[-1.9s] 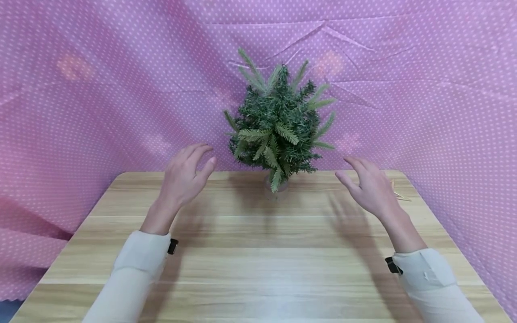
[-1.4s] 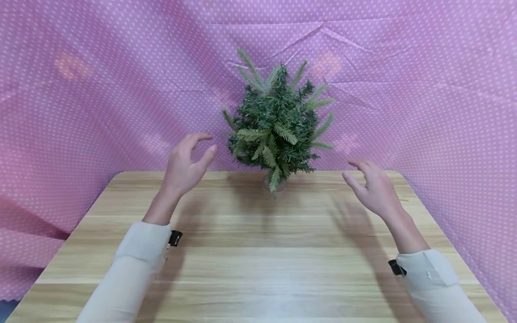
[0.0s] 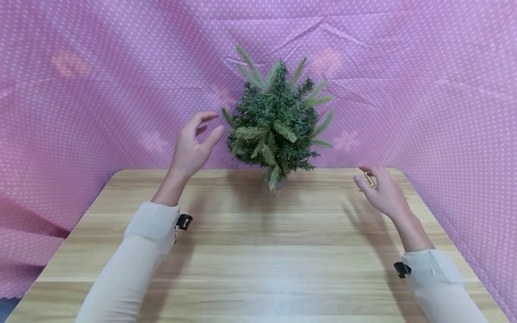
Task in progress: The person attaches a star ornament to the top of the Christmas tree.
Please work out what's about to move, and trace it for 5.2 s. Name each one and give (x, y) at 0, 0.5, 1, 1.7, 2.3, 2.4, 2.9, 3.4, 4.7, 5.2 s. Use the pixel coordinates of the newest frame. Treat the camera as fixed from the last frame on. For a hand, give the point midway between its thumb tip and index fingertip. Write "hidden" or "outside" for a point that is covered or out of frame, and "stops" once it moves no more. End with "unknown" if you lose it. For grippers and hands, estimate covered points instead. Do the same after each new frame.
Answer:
left hand: (218, 122) (222, 118) (229, 113) (236, 107) (243, 104) (244, 104) (249, 101) (256, 101) (268, 103) (269, 109)
right hand: (354, 172) (354, 174) (357, 173) (359, 172) (361, 173) (362, 174) (364, 175) (366, 177) (375, 183) (377, 184)

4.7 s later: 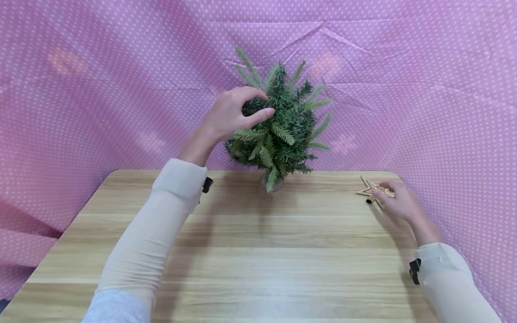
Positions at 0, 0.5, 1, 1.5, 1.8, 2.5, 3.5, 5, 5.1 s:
gold star tree topper: (375, 189) (375, 189) (375, 189) (375, 189) (375, 191) (377, 193) (377, 188) (368, 167) (367, 166)
right hand: (372, 186) (374, 187) (373, 191) (373, 194) (377, 197) (379, 200) (376, 191) (370, 172) (369, 171)

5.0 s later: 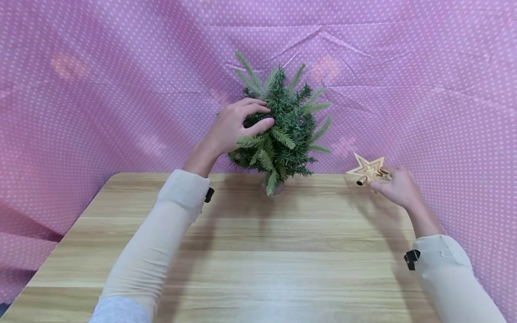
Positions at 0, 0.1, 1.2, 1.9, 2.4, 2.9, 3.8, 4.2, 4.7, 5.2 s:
gold star tree topper: (368, 170) (368, 168) (365, 159) (363, 154) (360, 148) (360, 146) (355, 134) (351, 125) (350, 114) (352, 109)
right hand: (370, 174) (370, 173) (367, 165) (365, 161) (362, 156) (362, 154) (355, 143) (352, 134) (351, 124) (352, 119)

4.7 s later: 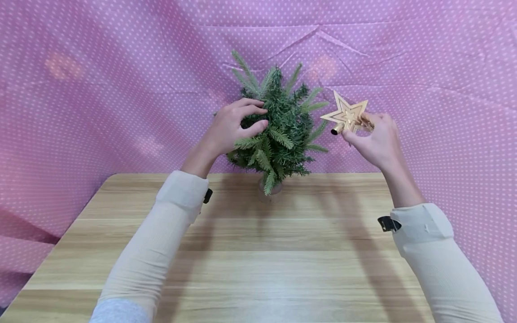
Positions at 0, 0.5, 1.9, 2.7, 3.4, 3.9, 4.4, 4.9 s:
gold star tree topper: (347, 114) (349, 108) (348, 90) (345, 79) (342, 69) (338, 65) (335, 61) (325, 54)
right hand: (348, 124) (349, 119) (346, 100) (344, 90) (340, 81) (334, 78) (330, 73) (323, 66)

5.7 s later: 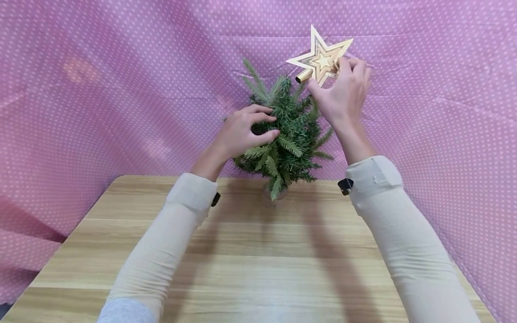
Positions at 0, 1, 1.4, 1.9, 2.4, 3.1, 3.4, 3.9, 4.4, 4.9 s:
gold star tree topper: (322, 59) (311, 59) (311, 59) (312, 58) (311, 56) (310, 57) (308, 57) (306, 56) (300, 62) (296, 62)
right hand: (318, 74) (308, 70) (308, 70) (308, 67) (308, 66) (309, 64) (308, 64) (309, 64) (304, 66) (300, 65)

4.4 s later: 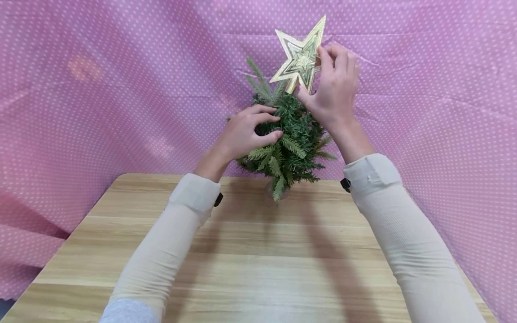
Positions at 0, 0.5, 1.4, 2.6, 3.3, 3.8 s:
left hand: (278, 127) (278, 128) (275, 124) (275, 122) (272, 117) unknown

